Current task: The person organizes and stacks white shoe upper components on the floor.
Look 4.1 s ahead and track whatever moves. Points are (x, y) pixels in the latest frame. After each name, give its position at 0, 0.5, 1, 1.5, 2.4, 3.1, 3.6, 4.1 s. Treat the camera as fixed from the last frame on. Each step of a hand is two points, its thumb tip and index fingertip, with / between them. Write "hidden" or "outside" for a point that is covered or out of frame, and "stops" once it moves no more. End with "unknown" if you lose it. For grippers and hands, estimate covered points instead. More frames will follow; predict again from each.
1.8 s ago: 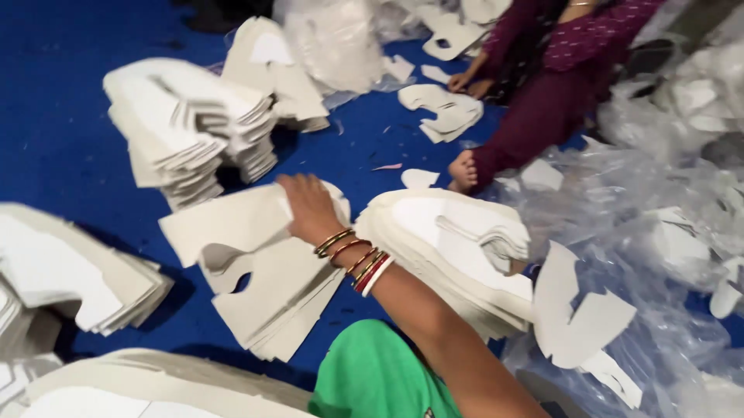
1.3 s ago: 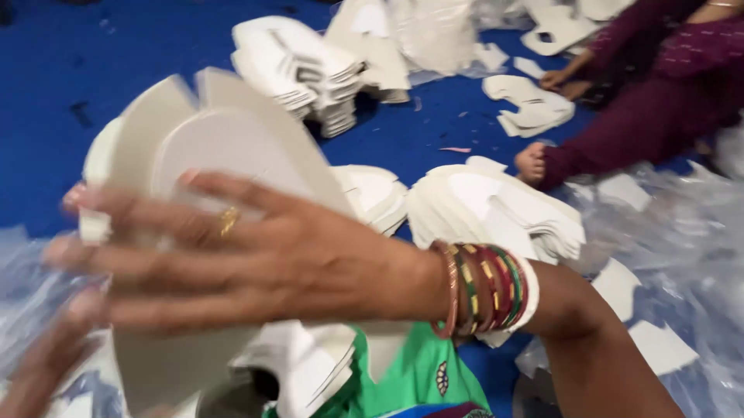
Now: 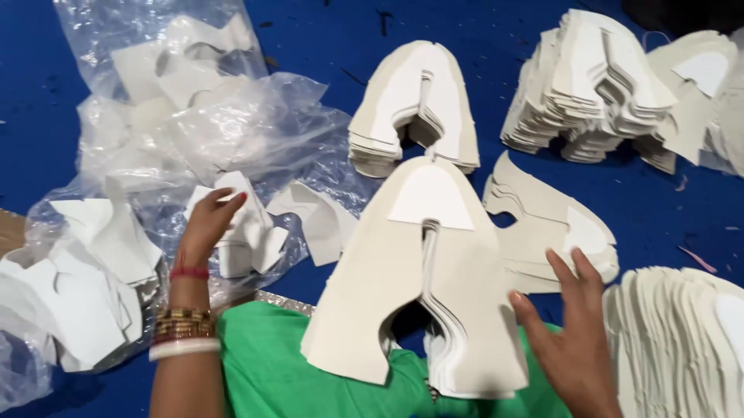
white curved side lining piece: (242, 223) (247, 207) (250, 208) (256, 225) (235, 203) (279, 177) (337, 241) (380, 279)
white curved side lining piece: hidden hidden hidden hidden hidden (258, 151) (304, 202) (308, 224)
left hand: (243, 197)/(232, 190) (226, 197)/(199, 181) (218, 193)/(218, 189) (222, 198)/(227, 188) (210, 191)/(206, 196) (215, 189)/(287, 169) (286, 309)/(333, 224) (272, 238)/(273, 199)
right hand: (513, 296)/(551, 254) (560, 297)/(580, 273) (416, 305)/(415, 271) (234, 192)/(213, 180) (266, 211)/(255, 209) (307, 204)/(351, 111) (357, 285)/(403, 241) (426, 310)/(438, 293)

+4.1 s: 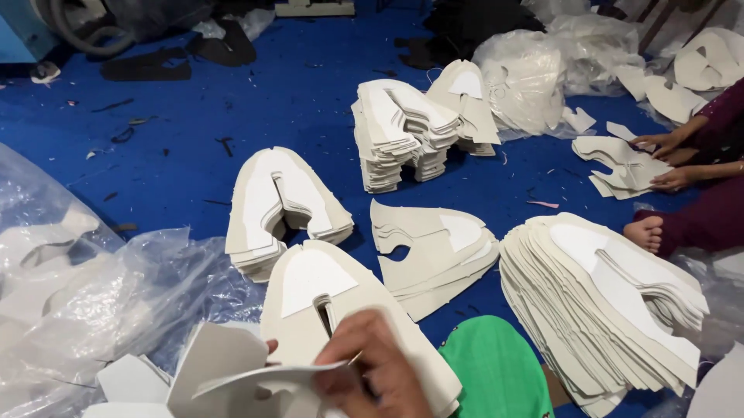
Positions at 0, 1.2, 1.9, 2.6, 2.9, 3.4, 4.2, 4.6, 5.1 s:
white curved side lining piece: (279, 377) (376, 351) (371, 350) (367, 350) (367, 345) (358, 345) (368, 334) (365, 324) (369, 332)
white curved side lining piece: (215, 366) (226, 377) (239, 371) (244, 373) (248, 364) (282, 369) (296, 364) stops
left hand: (181, 403)/(170, 364) (237, 315)/(275, 300) (253, 317)/(281, 297) (252, 311)/(281, 290) (258, 310)/(287, 293) (272, 302)/(306, 298) (282, 301)/(307, 292) (283, 300)/(304, 290) (284, 300)/(311, 292)
right hand: (326, 378)/(326, 359) (365, 334)/(372, 321) (359, 333)/(365, 324) (358, 333)/(364, 325) (359, 329)/(364, 322) (352, 332)/(365, 326) (395, 375)/(378, 353) (399, 378)/(377, 351) (393, 383)/(380, 354)

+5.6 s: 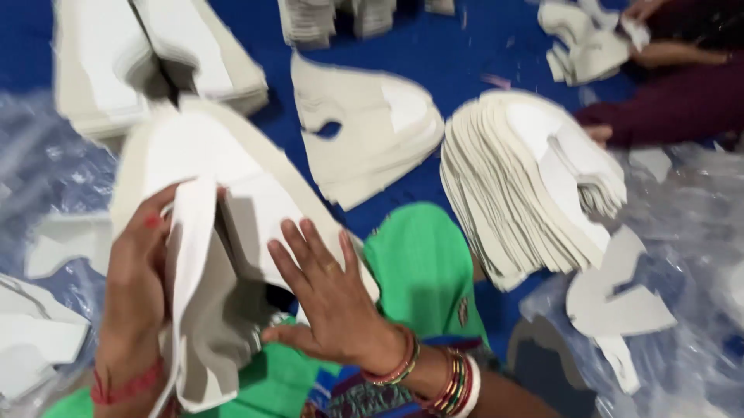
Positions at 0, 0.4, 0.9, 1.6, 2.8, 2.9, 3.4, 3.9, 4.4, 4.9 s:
white curved side lining piece: (189, 273) (169, 269) (194, 273) (191, 277) (184, 274) (183, 268) (186, 261) (186, 262) (185, 244) (185, 244)
beige shoe upper with white toe patch: (363, 116) (363, 116) (363, 116) (363, 116) (363, 116) (363, 116) (363, 116) (363, 116) (363, 116) (383, 109)
left hand: (154, 215)/(193, 181) (173, 231)/(145, 194) (224, 219)/(212, 198) (231, 220)/(217, 200) (207, 325)/(192, 293) (206, 328)/(194, 295) (203, 336)/(192, 305) (212, 335)/(202, 311) (200, 275)/(153, 252) (228, 260)/(187, 212)
right hand: (267, 326)/(280, 237) (256, 165)/(236, 114) (252, 178)/(236, 130) (251, 178)/(235, 132) (226, 237)/(202, 175) (226, 245)/(202, 177) (226, 251)/(204, 177) (227, 250)/(203, 176) (222, 232)/(197, 176) (395, 128)/(416, 128)

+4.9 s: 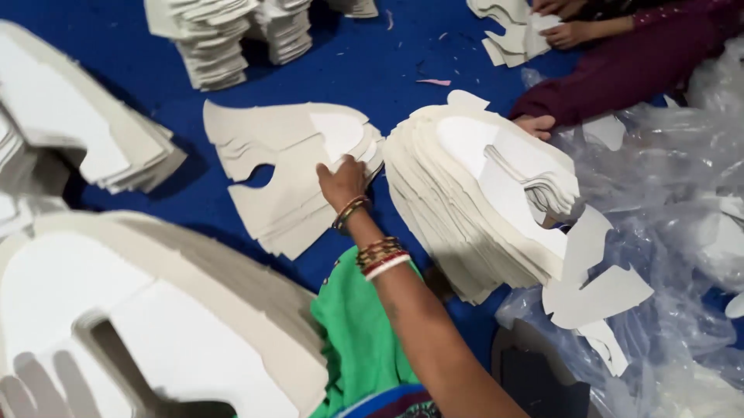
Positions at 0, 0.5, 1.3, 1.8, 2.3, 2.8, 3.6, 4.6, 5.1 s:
beige shoe upper with white toe patch: (296, 151) (300, 140) (61, 334) (88, 364) (107, 339) stops
right hand: (316, 168)/(340, 160) (330, 148)/(346, 143) (165, 209)/(165, 151) (134, 267)/(127, 225) unknown

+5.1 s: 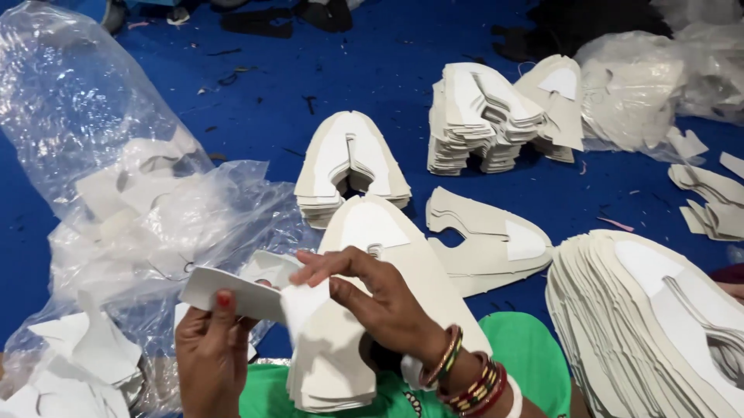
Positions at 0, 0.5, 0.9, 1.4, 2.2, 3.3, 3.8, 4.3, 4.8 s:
white curved side lining piece: (238, 294) (300, 314) (331, 324) (330, 319) (332, 315) (329, 336) (325, 331) (326, 327) (336, 328)
white curved side lining piece: (308, 319) (670, 288) (443, 307) (422, 314) (408, 320) (389, 331) (383, 332) (380, 331) (411, 337)
right hand: (327, 284)/(314, 284) (706, 244)/(648, 198) (416, 255)/(387, 257) (400, 266)/(372, 276) (389, 268)/(365, 272) (370, 282)/(346, 264) (364, 284)/(340, 268) (362, 280)/(338, 270) (387, 283)/(365, 277)

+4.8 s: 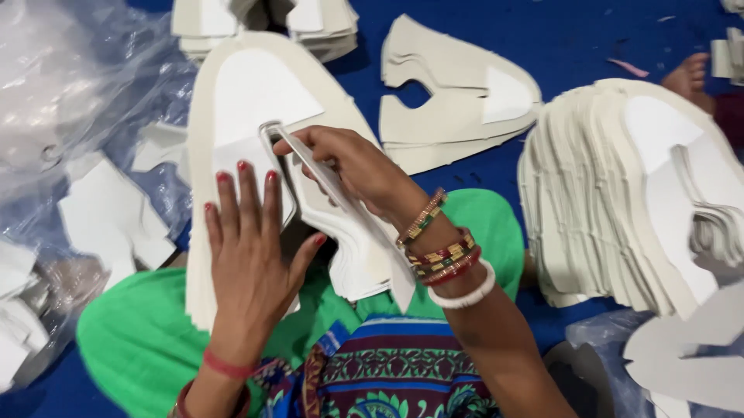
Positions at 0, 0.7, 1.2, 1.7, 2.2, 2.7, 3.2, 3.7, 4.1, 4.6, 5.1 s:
white curved side lining piece: (349, 215) (403, 196) (330, 178) (331, 180) (326, 175) (321, 174) (340, 165) (345, 166) (327, 193) stops
left hand: (315, 232)/(268, 170) (271, 180)/(231, 118) (258, 155)/(256, 106) (262, 154)/(262, 109) (266, 154)/(268, 104) (301, 169)/(272, 103) (304, 167)/(275, 102) (306, 167)/(279, 101) (310, 168)/(286, 99) (309, 185)/(291, 121) (533, 122)/(514, 81)
right hand: (312, 148)/(282, 140) (409, 148)/(397, 105) (325, 150)/(333, 109) (324, 152)/(332, 110) (320, 149)/(327, 104) (330, 205)/(334, 129) (382, 239)/(374, 217) (373, 242)/(381, 225) (308, 203)/(319, 132) (301, 145)/(301, 83) (487, 102)/(501, 117)

